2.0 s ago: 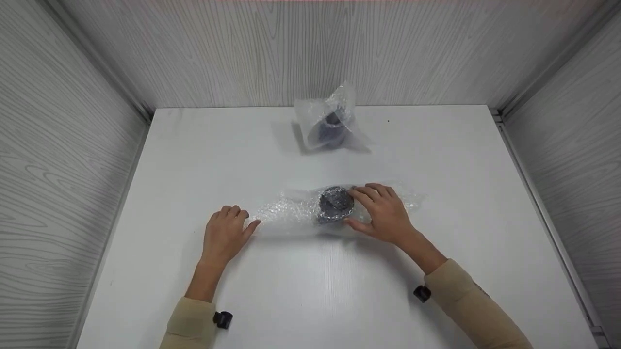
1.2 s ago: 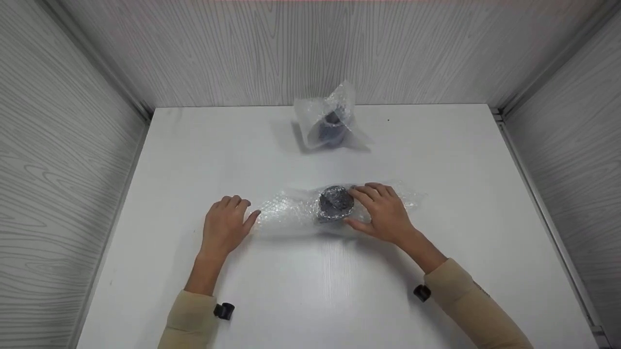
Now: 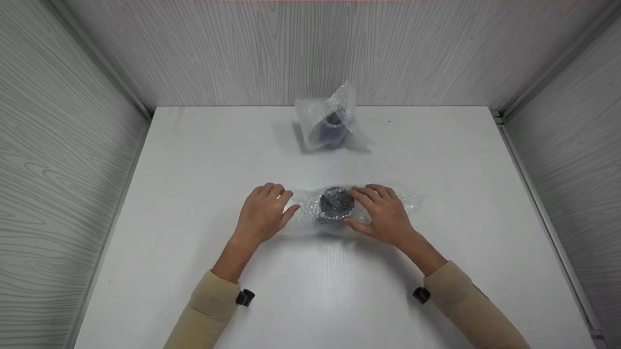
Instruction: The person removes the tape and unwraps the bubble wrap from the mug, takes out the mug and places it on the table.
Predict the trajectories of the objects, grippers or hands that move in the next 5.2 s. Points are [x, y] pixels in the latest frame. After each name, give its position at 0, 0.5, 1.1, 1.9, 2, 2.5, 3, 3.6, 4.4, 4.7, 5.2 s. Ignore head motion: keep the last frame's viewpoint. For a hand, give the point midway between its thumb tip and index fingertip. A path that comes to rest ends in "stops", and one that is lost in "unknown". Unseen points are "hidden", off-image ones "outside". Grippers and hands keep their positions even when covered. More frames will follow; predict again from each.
left hand: [289, 195] [308, 196] [315, 192] [318, 190] [318, 190] [320, 189] [320, 189] [321, 187] [321, 186] [321, 185] [319, 181]

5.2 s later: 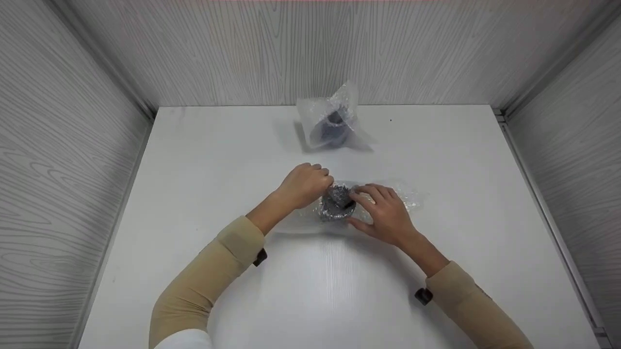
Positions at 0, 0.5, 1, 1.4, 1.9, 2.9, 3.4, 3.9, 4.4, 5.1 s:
left hand: [321, 180] [321, 175] [320, 169] [319, 165] [319, 162] [311, 169] [310, 182] [313, 190] stops

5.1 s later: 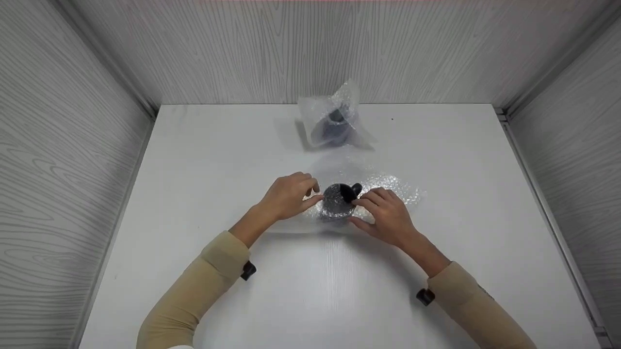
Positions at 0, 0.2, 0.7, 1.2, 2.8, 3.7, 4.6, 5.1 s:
clear bubble wrap sheet: [332, 200] [332, 200] [332, 201] [332, 203] [333, 208] [332, 213] [332, 217] [333, 218]
left hand: [316, 192] [315, 192] [313, 194] [310, 199] [303, 229] [302, 242] [305, 252] [306, 253]
right hand: [347, 206] [348, 206] [349, 207] [350, 209] [350, 230] [345, 244] [348, 259] [349, 261]

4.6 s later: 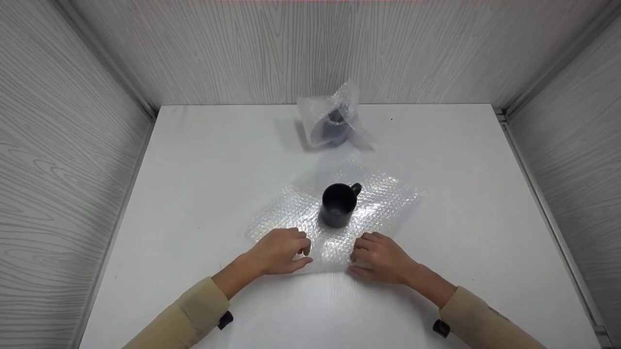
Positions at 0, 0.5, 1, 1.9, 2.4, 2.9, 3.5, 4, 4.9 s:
left hand: [304, 252] [306, 253] [308, 244] [305, 232] [299, 242] stops
right hand: [348, 259] [349, 261] [350, 254] [345, 219] [340, 207] [335, 202] [332, 197] stops

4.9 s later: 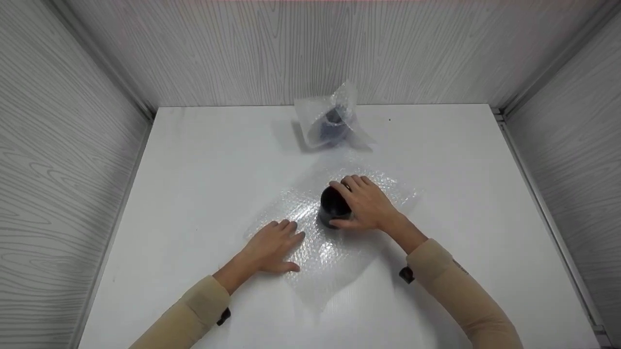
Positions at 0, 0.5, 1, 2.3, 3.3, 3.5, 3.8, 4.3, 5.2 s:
black mug: [337, 207] [337, 206] [336, 206] [358, 200] [399, 182] [406, 179] [418, 176] [439, 172] [474, 173]
right hand: [326, 198] [325, 198] [325, 199] [349, 194] [392, 173] [401, 170] [413, 167] [438, 163] [473, 162]

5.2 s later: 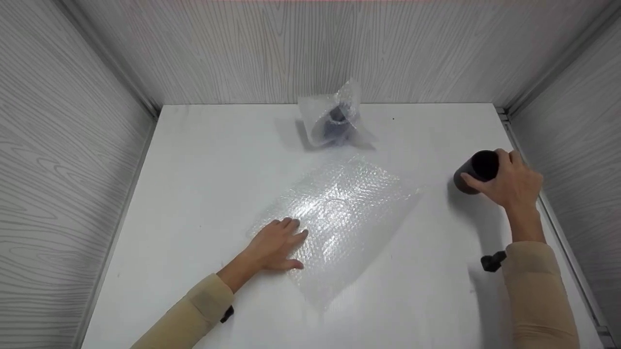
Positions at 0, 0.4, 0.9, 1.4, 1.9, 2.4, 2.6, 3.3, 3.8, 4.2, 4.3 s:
black mug: [477, 173] [487, 175] [491, 181] [488, 184] [487, 186] [487, 187] [488, 189] stops
right hand: [477, 161] [486, 164] [491, 170] [487, 172] [486, 173] [487, 175] [488, 177] [492, 182] stops

